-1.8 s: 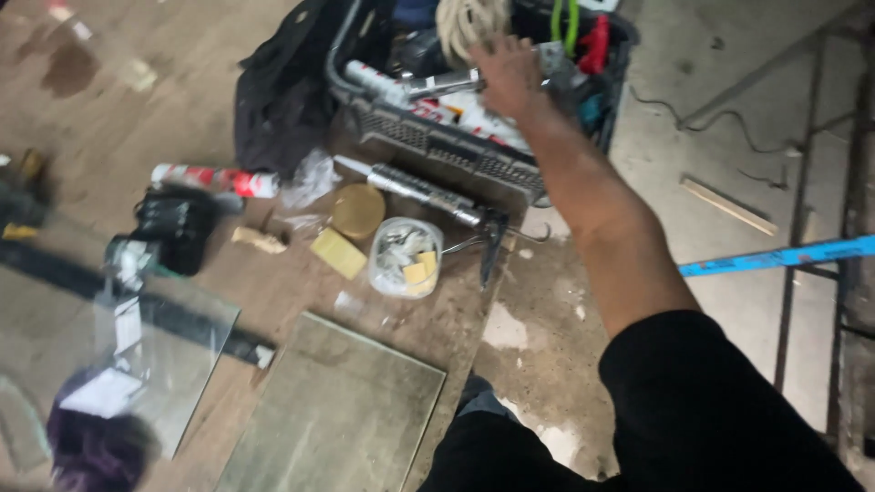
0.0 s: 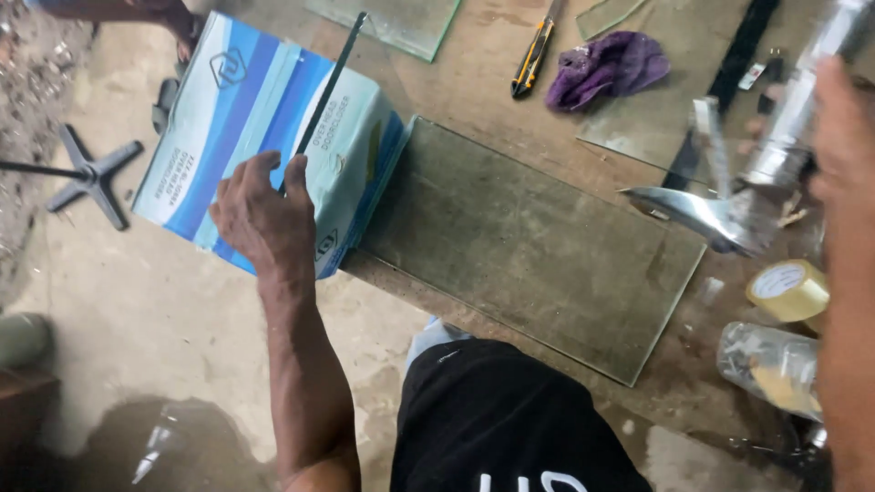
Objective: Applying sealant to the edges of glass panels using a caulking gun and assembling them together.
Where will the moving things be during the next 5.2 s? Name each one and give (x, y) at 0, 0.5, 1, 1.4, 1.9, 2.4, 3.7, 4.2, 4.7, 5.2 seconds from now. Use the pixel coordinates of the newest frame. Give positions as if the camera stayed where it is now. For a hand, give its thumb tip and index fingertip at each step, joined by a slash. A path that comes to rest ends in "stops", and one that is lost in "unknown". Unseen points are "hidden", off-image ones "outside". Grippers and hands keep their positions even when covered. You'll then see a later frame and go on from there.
empty metal caulking gun: (782, 144) (529, 123) (238, 99) (223, 128) (213, 148) (226, 149) (253, 152) stops
left hand: (299, 160)/(277, 158) (301, 155)/(272, 160) (277, 158)/(262, 164) (270, 148)/(259, 165) (257, 155)/(254, 168) (265, 151)/(256, 173) (283, 232)/(238, 216) (340, 290)/(326, 282) (379, 259)/(364, 255) (367, 269)/(357, 261)

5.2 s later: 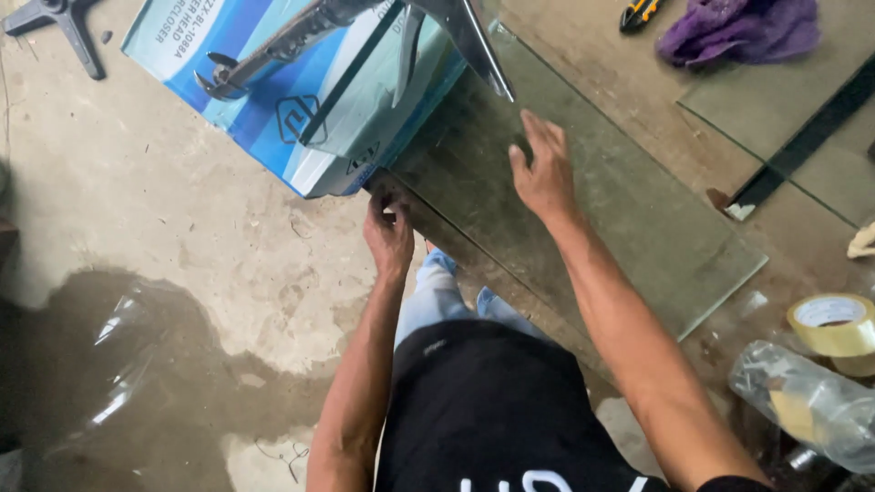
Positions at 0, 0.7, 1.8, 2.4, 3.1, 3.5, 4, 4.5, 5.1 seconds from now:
left hand: (396, 203)/(386, 190) (402, 194)/(381, 170) (372, 225)/(290, 192) (314, 163)/(242, 91) (304, 158)/(236, 92) (307, 156)/(236, 90) (306, 158)/(241, 93) (306, 158)/(239, 97) (282, 191)/(225, 127)
right hand: (515, 150)/(525, 116) (496, 72)/(502, 44) (494, 76)/(508, 46) (492, 65)/(501, 33) (452, 114)/(465, 69) (424, 143)/(444, 96) (389, 169)/(419, 136) (375, 193)/(391, 162) (455, 220)/(470, 175)

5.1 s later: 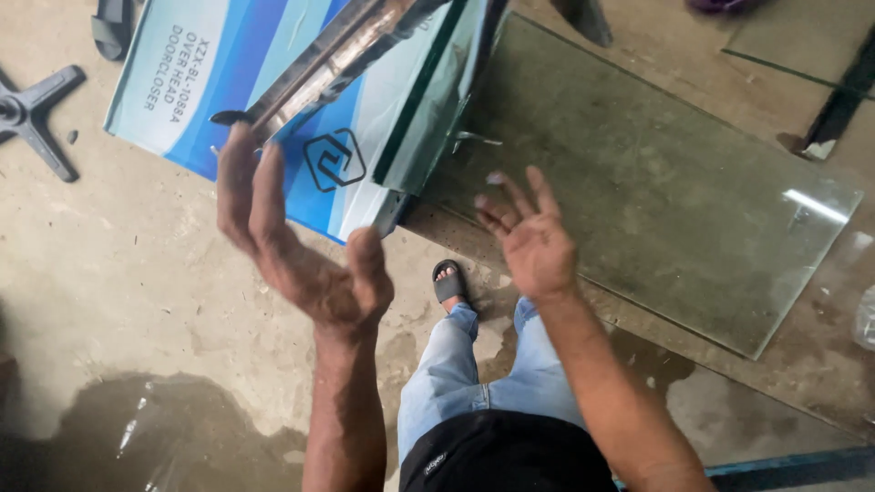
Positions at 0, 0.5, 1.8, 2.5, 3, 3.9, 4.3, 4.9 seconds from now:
left hand: (364, 229)/(272, 156) (528, 321)/(513, 284) (579, 307)/(572, 305) (686, 242)/(674, 227) (485, 289)/(478, 269) (422, 156)/(372, 129) (423, 165)/(373, 125) (414, 178)/(363, 133)
right hand: (524, 225)/(527, 170) (751, 293)/(742, 249) (761, 404)/(756, 388) (787, 41)/outside outside (512, 41)/(511, 12) (500, 88)/(501, 38) (472, 162)/(471, 109)

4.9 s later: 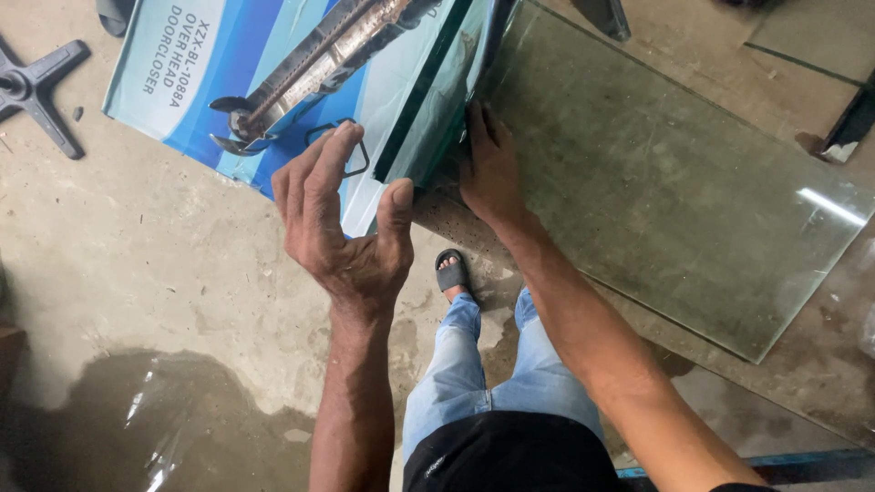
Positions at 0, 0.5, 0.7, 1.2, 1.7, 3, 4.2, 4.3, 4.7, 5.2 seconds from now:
left hand: (404, 184)/(353, 134) (401, 189)/(351, 136) (401, 190)/(350, 136) (392, 200)/(340, 142) (395, 220)/(337, 173) (387, 208)/(325, 161) (837, 2)/outside outside outside outside
right hand: (473, 156)/(475, 102) (453, 197)/(456, 143) (445, 206)/(449, 158) (442, 240)/(430, 199) (524, 40)/outside (472, 196)/(485, 155) (699, 25)/outside (708, 28)/outside outside outside

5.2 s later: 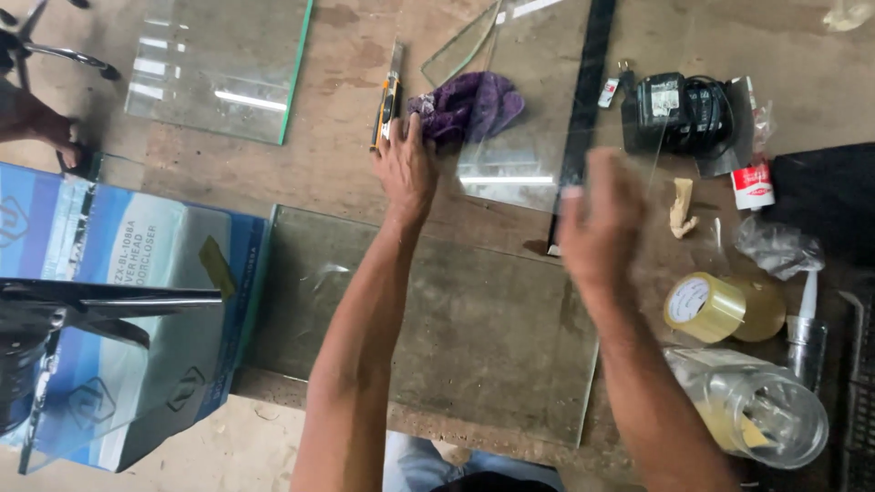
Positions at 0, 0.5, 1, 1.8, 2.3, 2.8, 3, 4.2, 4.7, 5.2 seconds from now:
left hand: (431, 146)/(416, 122) (436, 182)/(411, 141) (419, 183)/(394, 152) (291, 438)/(332, 425) (267, 421)/(313, 404) (257, 442)/(302, 415) (256, 451)/(292, 427) outside/(79, 477) outside/(94, 474) outside/(109, 470)
right hand: (576, 188)/(593, 158) (441, 135)/(452, 98) (442, 194)/(444, 158) outside/(629, 479) (632, 459)/(628, 448) (589, 477)/(626, 481) outside (303, 231)/(304, 224) (293, 244)/(286, 223) (272, 298)/(260, 254)

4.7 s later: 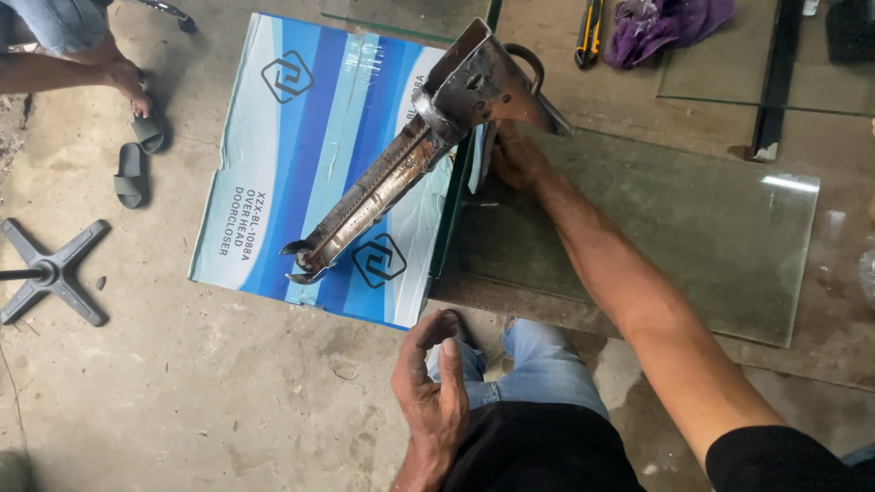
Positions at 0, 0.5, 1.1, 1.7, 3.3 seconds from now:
left hand: (447, 344)/(441, 316) (457, 342)/(452, 315) (464, 349)/(458, 322) (502, 334)/(484, 322) (560, 311)/(557, 311)
right hand: (495, 148)/(489, 126) (493, 194)/(498, 141) (472, 279)/(475, 231) (747, 355)/(781, 336) (809, 371)/(784, 359)

